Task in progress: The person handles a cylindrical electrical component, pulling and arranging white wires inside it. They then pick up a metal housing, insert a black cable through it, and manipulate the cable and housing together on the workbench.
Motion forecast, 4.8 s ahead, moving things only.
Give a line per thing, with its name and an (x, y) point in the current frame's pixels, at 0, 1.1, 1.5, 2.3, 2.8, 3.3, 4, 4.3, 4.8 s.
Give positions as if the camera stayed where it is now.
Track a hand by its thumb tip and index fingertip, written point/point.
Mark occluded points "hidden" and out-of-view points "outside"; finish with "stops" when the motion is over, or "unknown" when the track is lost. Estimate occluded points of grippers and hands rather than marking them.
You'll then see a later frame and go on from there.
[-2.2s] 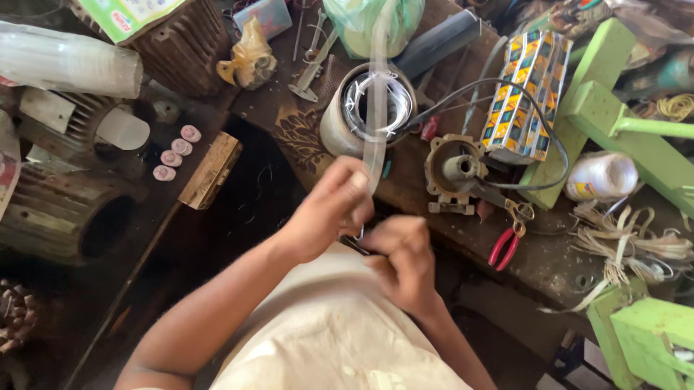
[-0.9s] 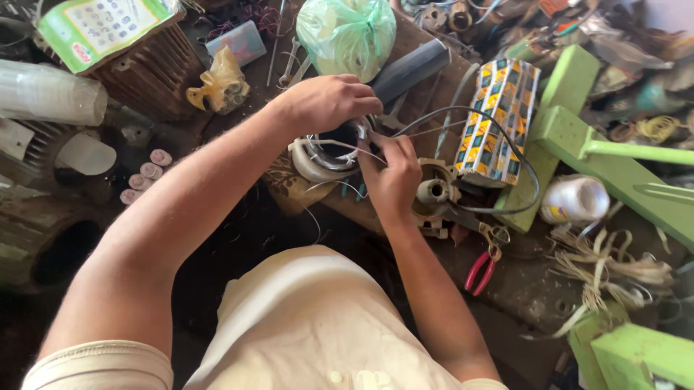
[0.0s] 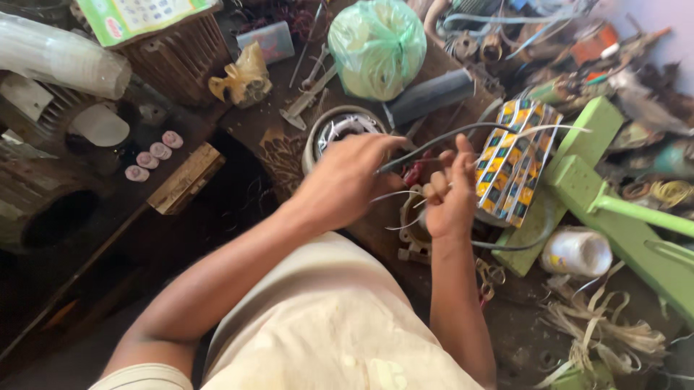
cylindrical motor stator: (340, 134) (340, 157) (340, 140) (348, 130) stops
black power cable: (488, 126) (464, 146) (456, 153) (451, 165) (495, 148) (454, 98) (456, 51) stops
white binding strip: (477, 158) (401, 204) (349, 191) (333, 173) (553, 272) (470, 218) (363, 149) (345, 138) (426, 108)
left hand: (393, 180)/(394, 141) (314, 133)/(299, 131) (330, 145)/(311, 110) (357, 43)/(360, 38) (411, 205)/(445, 197) (337, 64)/(340, 45) (341, 155)/(337, 168) (324, 141)/(322, 154) (312, 122)/(307, 100)
right hand: (471, 155)/(460, 137) (374, 183)/(381, 151) (363, 187)/(363, 148) (366, 194)/(378, 174) (551, 255)/(560, 216) (466, 177)/(467, 149) (388, 166)/(394, 147) (368, 161)/(366, 142) (375, 126)/(375, 105)

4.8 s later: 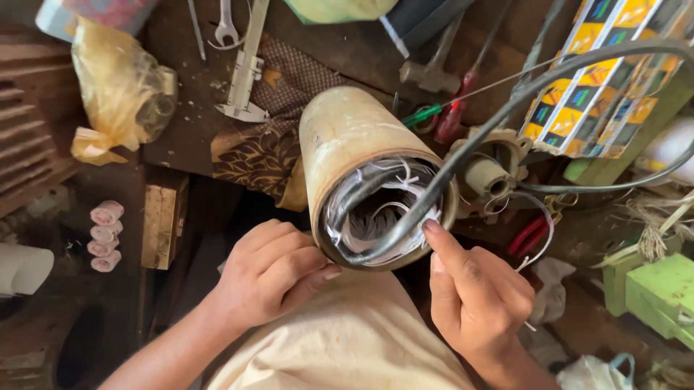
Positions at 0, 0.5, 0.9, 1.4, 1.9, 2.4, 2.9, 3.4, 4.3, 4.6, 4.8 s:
cylindrical motor stator: (374, 182) (378, 188) (374, 199) (368, 181) (367, 176) (365, 181) (366, 201) (371, 190) (367, 227) (354, 230) (353, 216)
white binding strip: (542, 233) (542, 232) (510, 242) (578, 320) (508, 234) (500, 238) (500, 227) (495, 214) (501, 295) (418, 230) (402, 204)
left hand: (341, 270)/(323, 254) (346, 278)/(322, 257) (332, 286)/(312, 277) (329, 319)/(308, 311) (330, 327)/(311, 317) (320, 317)/(301, 308) (346, 351)/(337, 344) (369, 360)/(364, 354) (364, 345)/(365, 333) (375, 340)/(396, 322) (380, 315)/(381, 304)
right hand: (442, 247)/(438, 222) (419, 255)/(412, 230) (418, 267)/(396, 235) (413, 242)/(410, 234) (420, 247)/(422, 265) (412, 250)/(390, 245) (433, 281)/(410, 266) (411, 270)/(407, 266) (395, 355)/(390, 337) (404, 332)/(402, 321) (414, 324)/(407, 313)

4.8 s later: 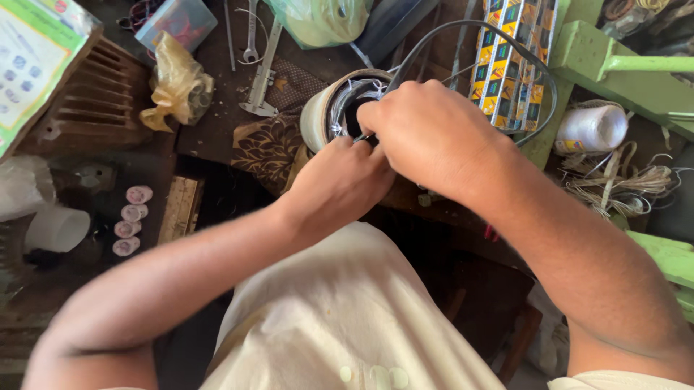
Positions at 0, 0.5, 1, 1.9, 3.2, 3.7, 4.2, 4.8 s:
cylindrical motor stator: (342, 110) (352, 90) (354, 98) (349, 101) (371, 128) stops
white binding strip: (370, 53) (349, 56) (382, 77) (385, 139) (453, 229) (545, 173) (395, 260) (421, 241)
left hand: (369, 178)/(369, 175) (403, 134)/(401, 133) (386, 135)/(380, 131) (380, 180)/(380, 153) (401, 346)/(406, 344) (373, 194)/(380, 188) (354, 230)/(363, 208) (367, 210)/(364, 195)
right hand: (390, 135)/(384, 132) (408, 96)/(382, 83) (413, 115)/(400, 96) (389, 166)/(388, 143) (455, 282)/(445, 273) (512, 216)/(495, 193) (395, 362)/(369, 366) (485, 228)/(469, 204)

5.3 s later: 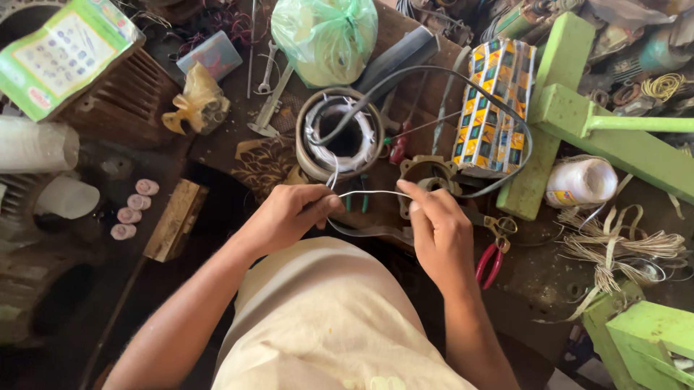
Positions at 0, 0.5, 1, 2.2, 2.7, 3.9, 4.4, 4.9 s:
cylindrical motor stator: (338, 134) (338, 134) (338, 134) (325, 140) (325, 142) (318, 134) (313, 127) (326, 145)
white binding strip: (369, 193) (331, 157) (340, 170) (325, 194) (323, 194) (326, 200) (328, 202) (341, 219)
left hand: (336, 200)/(333, 207) (316, 176)/(314, 192) (283, 182)/(290, 178) (284, 191)/(294, 178) (276, 174)/(288, 152) (277, 186)/(290, 169) (285, 186)/(294, 171) (293, 198)/(304, 183)
right hand: (416, 202)/(403, 181) (355, 170)/(353, 149) (366, 157)/(366, 135) (348, 160)/(352, 162) (352, 155)/(347, 157) (339, 159)/(346, 169) (334, 150)/(335, 154) (351, 157)/(349, 158)

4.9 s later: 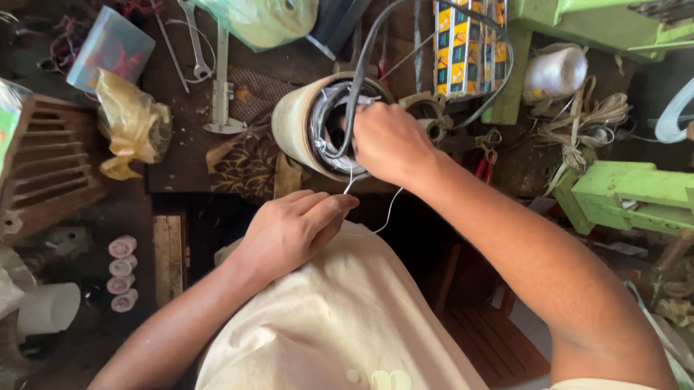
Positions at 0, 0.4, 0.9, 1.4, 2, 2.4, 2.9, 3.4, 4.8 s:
cylindrical motor stator: (327, 127) (327, 124) (328, 125) (329, 124) (332, 124) (329, 114) (325, 99) (343, 114) (343, 116)
white binding strip: (388, 214) (386, 213) (395, 213) (395, 206) (415, 213) (421, 193) (412, 179) (391, 189) (398, 260)
left hand: (342, 217)/(351, 200) (325, 221)/(334, 205) (324, 217)/(329, 201) (331, 215)/(338, 199) (351, 214)/(367, 187) (372, 187)/(380, 164) (371, 162)/(381, 149) (357, 181)/(370, 160) (395, 264)/(389, 270)
right hand: (363, 136)/(360, 136) (357, 137)/(354, 137) (381, 136)/(373, 141) (376, 135)/(361, 141) (383, 147)/(363, 151) (386, 143)/(367, 146) (392, 133)/(376, 140) (399, 159)/(386, 144) outside

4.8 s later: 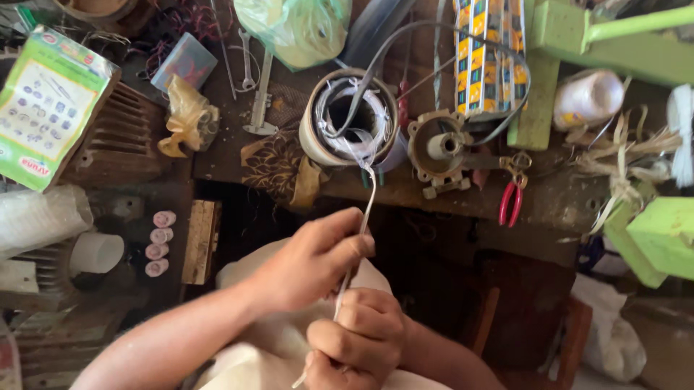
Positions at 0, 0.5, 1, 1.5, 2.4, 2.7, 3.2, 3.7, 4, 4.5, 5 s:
white binding strip: (365, 220) (338, 174) (336, 180) (230, 167) (370, 166) (379, 172) (351, 194) (340, 186) (354, 172) (355, 172) (382, 174)
left hand: (366, 229)/(364, 239) (311, 190)/(327, 159) (298, 136)/(288, 128) (355, 144)/(329, 115) (322, 80)/(321, 102) (339, 83)/(311, 89) (368, 235)/(341, 210) (329, 211)/(328, 177) (343, 198)/(338, 175) (337, 186)/(329, 173) (345, 169)/(313, 181)
right hand: (311, 346)/(312, 353) (351, 184)/(366, 178) (327, 215)/(332, 211) (342, 225)/(352, 213) (397, 223)/(388, 234) (358, 240)/(360, 237) (371, 184)/(367, 174) (340, 187)/(335, 184) (354, 197)/(347, 182) (379, 183)/(382, 157) (435, 197)/(428, 205)

